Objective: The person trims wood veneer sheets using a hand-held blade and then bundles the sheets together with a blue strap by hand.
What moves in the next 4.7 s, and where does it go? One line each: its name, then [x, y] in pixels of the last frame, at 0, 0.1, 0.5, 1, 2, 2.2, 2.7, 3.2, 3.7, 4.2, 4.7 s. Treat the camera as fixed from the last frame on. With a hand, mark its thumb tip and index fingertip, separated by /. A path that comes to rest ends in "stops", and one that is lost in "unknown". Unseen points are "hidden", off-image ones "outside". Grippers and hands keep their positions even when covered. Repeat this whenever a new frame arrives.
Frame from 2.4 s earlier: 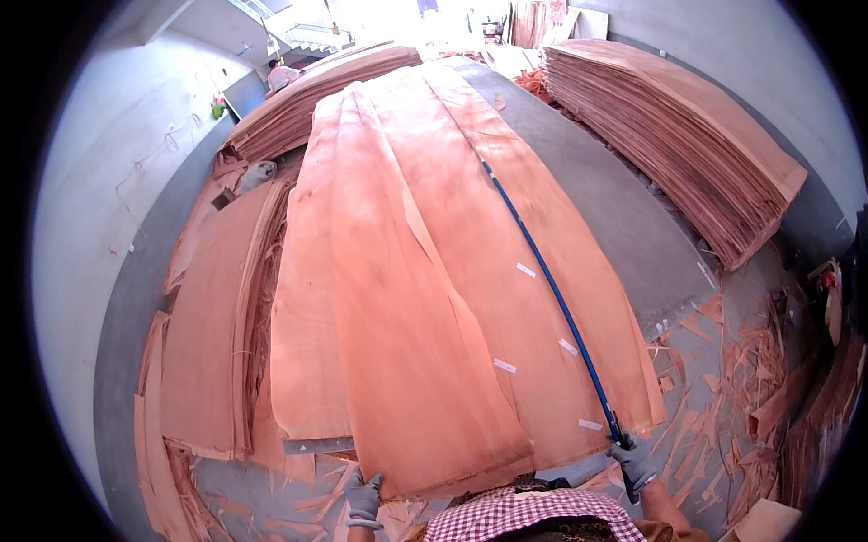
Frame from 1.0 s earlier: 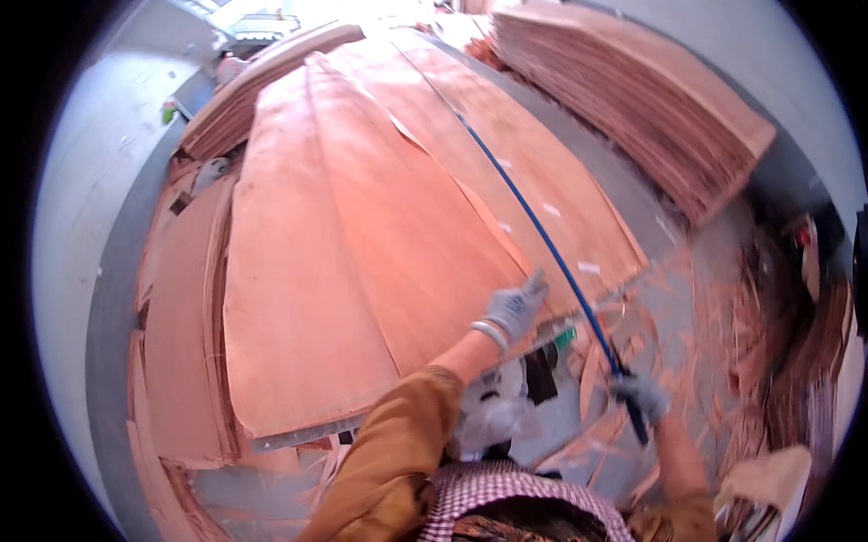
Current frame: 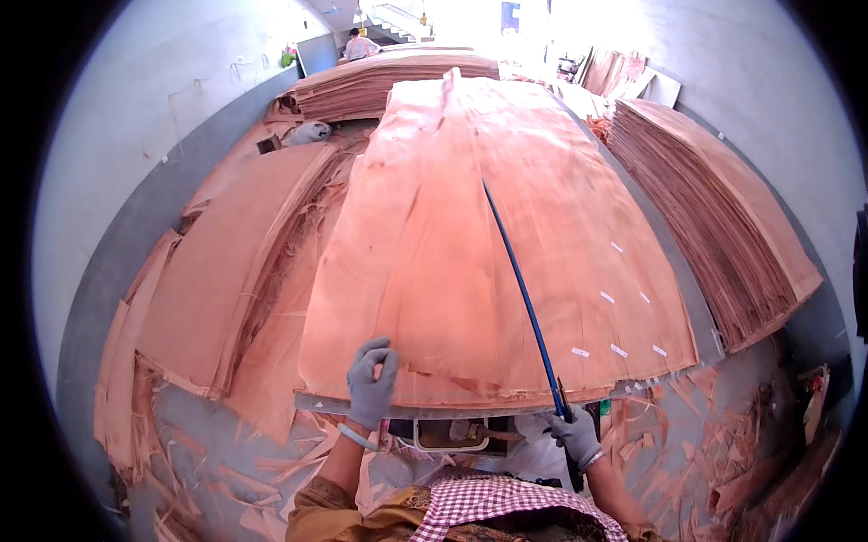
long blue rod with black handle: [518, 278] [510, 257] [510, 254] [538, 312] [522, 296] [517, 285] [522, 295] [549, 307] [551, 282] [564, 297] [551, 251]
black hand-held blade: [563, 397] [558, 390] [566, 411] [580, 431] [565, 427] [564, 426] [566, 421] [581, 384] [574, 375] [591, 376] [587, 369]
large veneer sheet with white tape patches: [515, 244] [512, 246] [503, 250] [509, 294] [484, 290] [484, 290] [470, 295] [521, 310] [543, 297] [552, 311] [543, 264]
left hand: [393, 357]/[393, 356] [382, 370]/[380, 366] [424, 400]/[401, 369] [455, 396]/[442, 367] [467, 367]/[459, 364] [385, 351]/[375, 347] [350, 347]/[351, 343] [392, 388]/[374, 350] [341, 357]/[327, 346] [330, 269]/[337, 268] [321, 351]/[322, 345]
right hand: [550, 416]/[555, 420] [545, 411]/[550, 415] [549, 428]/[551, 433] [560, 446]/[562, 449] [549, 445]/[552, 449] [548, 446]/[550, 449] [550, 440]/[549, 443] [571, 403]/[564, 398] [568, 393]/[560, 386] [588, 391]/[573, 380] [583, 390]/[575, 378]

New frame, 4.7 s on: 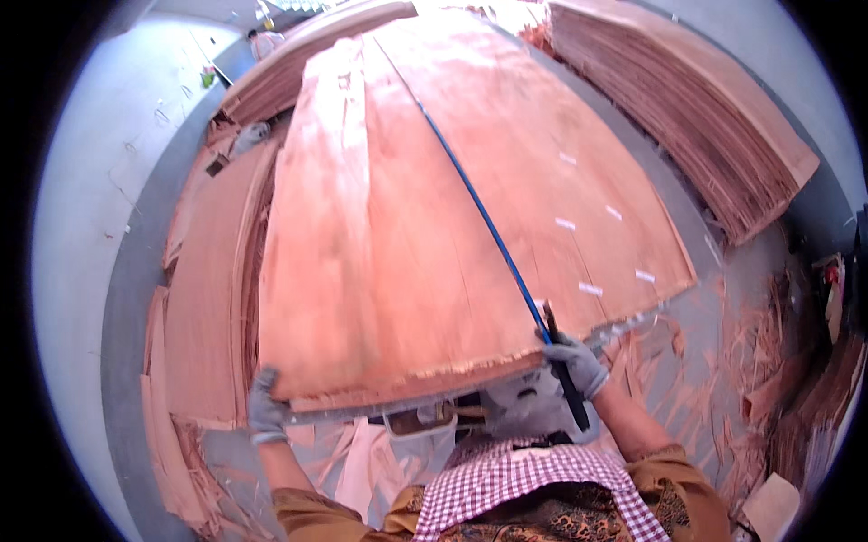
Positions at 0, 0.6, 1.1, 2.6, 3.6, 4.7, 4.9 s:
long blue rod with black handle: [471, 192] [493, 179] [488, 170] [396, 218] [361, 197] [353, 247] [335, 246]
black hand-held blade: [551, 322] [579, 325] [575, 315] [473, 361] [442, 324] [411, 365] [388, 364]
large veneer sheet with white tape patches: [454, 217] [478, 203] [471, 203] [405, 212] [402, 203] [424, 218] [425, 208]
left hand: [274, 374]/[274, 368] [331, 382]/[330, 379] [335, 373]/[334, 370] [208, 337]/[214, 333] [276, 383]/[279, 384] [255, 399]/[257, 403] [253, 402]/[253, 404]
right hand: [549, 349]/[540, 334] [576, 343]/[575, 327] [568, 332]/[572, 314] [460, 384]/[463, 384] [436, 351]/[442, 351] [404, 376]/[413, 377] [395, 374]/[400, 374]

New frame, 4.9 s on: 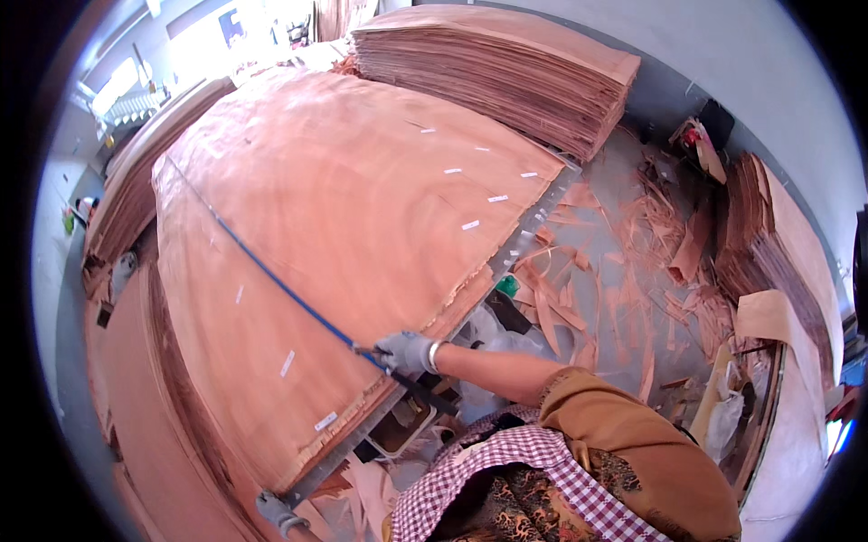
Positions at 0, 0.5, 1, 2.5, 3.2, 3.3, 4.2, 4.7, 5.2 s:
black hand-held blade: [370, 352] [541, 295] [609, 237] [572, 165] [524, 124] [512, 117] [497, 140] [542, 158] [551, 163]
large veneer sheet with white tape patches: [325, 230] [350, 221] stops
left hand: [261, 488]/[262, 490] [388, 363]/[370, 352] [435, 319]/[403, 304] [550, 165]/[535, 151] [556, 163]/[539, 154] [557, 162]/[540, 154] [566, 163]/[566, 179] [561, 168]/[561, 170] [561, 173]/[560, 176]
right hand: [382, 357]/[385, 357] [550, 312]/[540, 313] [612, 248]/[609, 250] [580, 168]/[576, 172] [533, 124]/[535, 129] [520, 117]/[522, 121] [495, 133]/[490, 138] [537, 148]/[530, 153] [548, 154]/[539, 160]

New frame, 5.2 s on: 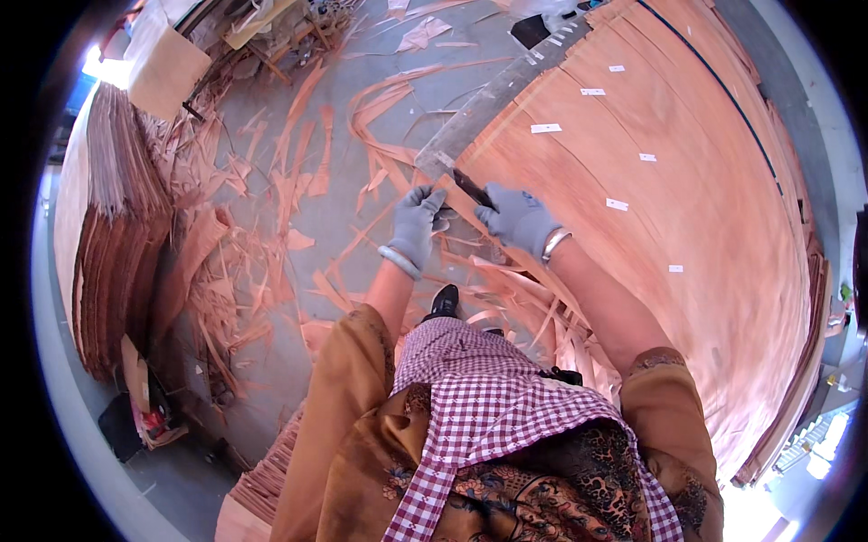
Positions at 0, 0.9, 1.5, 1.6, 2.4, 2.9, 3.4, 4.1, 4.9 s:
long blue rod with black handle: [726, 92] [726, 92] [726, 92] [726, 92] [726, 92] [726, 92] [726, 92] [726, 92] [743, 54]
black hand-held blade: [471, 187] [553, 263] [643, 374] [650, 384] [638, 328] [613, 204] [618, 225] [619, 86] [660, 51]
thin veneer offcut strip: [445, 188] [482, 208] [470, 220] [472, 219] hidden hidden hidden hidden hidden
left hand: [440, 190]/[441, 190] [499, 221]/[505, 228] [477, 213]/[474, 212] [477, 212]/[474, 212] [362, 289]/[367, 286] [291, 213]/[296, 215] [299, 96]/[312, 94] outside outside/[605, 3]
right hand: [476, 207]/[489, 207] [557, 293]/[558, 277] [650, 393]/[650, 386] [657, 402]/[656, 396] [631, 331]/[633, 336] [604, 205]/[611, 226] [609, 219]/[611, 239] [612, 78]/[610, 94] [656, 40]/[659, 55]

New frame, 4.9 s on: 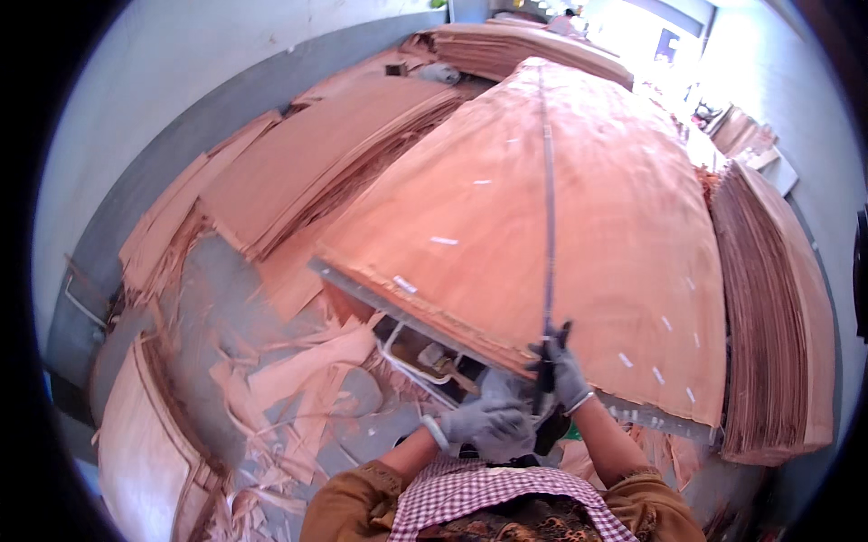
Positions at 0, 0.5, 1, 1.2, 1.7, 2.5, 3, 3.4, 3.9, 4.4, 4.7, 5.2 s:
long blue rod with black handle: [549, 217] [536, 208] [550, 226] [545, 230] [464, 288] [383, 250] [509, 292] [611, 447] [708, 538] [788, 484] hidden hidden
black hand-held blade: [563, 337] [560, 409] [552, 459] [549, 492] [522, 512] [519, 495] [516, 485] [591, 465] [690, 487] [776, 472] [805, 469] hidden
large veneer sheet with white tape patches: [542, 224] [526, 215] [578, 215] [592, 227] [611, 246] [595, 246] [607, 227] [628, 282] [724, 374] [775, 369] [797, 374] [825, 373]
left hand: [503, 416]/[513, 409] [329, 250]/[315, 249] [467, 260]/[462, 254] [508, 297]/[505, 293] [473, 266]/[468, 264] [440, 268]/[430, 257] [528, 204]/[530, 196] [483, 367]/[493, 365] [613, 449]/[617, 452] [722, 444]/[724, 447] [749, 452]/[747, 457] [756, 414]/[760, 412]
right hand: [556, 344]/[548, 333] [545, 417]/[542, 415] [536, 456]/[536, 461] [533, 486]/[532, 488] [508, 514]/[513, 506] [471, 505]/[473, 494] [496, 488]/[504, 477] [571, 469]/[595, 451] [689, 493]/[684, 472] [774, 476]/[768, 467] [803, 469]/[799, 464] unknown

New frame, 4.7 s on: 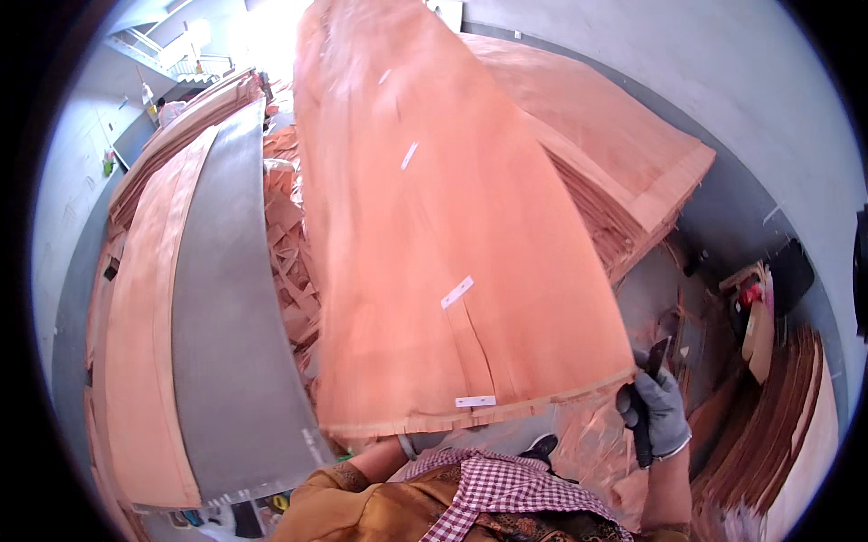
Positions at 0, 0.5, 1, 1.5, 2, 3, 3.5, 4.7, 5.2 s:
long blue rod with black handle: [642, 440] [730, 262] [711, 192] [706, 172] [694, 178] stops
black hand-held blade: [656, 358] [721, 205] [696, 153] [687, 142] [676, 154] [687, 151] [686, 154] [680, 147] [682, 155]
large veneer sheet with white tape patches: [441, 244] [578, 140] [600, 120] [605, 139] [579, 146] [627, 123] [613, 131] [629, 145] [607, 137]
left hand: [468, 415]/[484, 413] [500, 303]/[508, 291] [533, 226]/[536, 222] [612, 211]/[605, 202] [625, 198]/[626, 194] [588, 197]/[581, 194] [580, 226]/[580, 227] [559, 244]/[558, 249] [563, 249]/[561, 255]
right hand: [643, 374]/[629, 355] [718, 213]/[708, 210] [693, 159]/[688, 159] [685, 148]/[684, 152] [676, 156]/[674, 156] [690, 152]/[682, 149] [685, 157]/[682, 155] [679, 151]/[677, 151] [680, 160]/[678, 158]

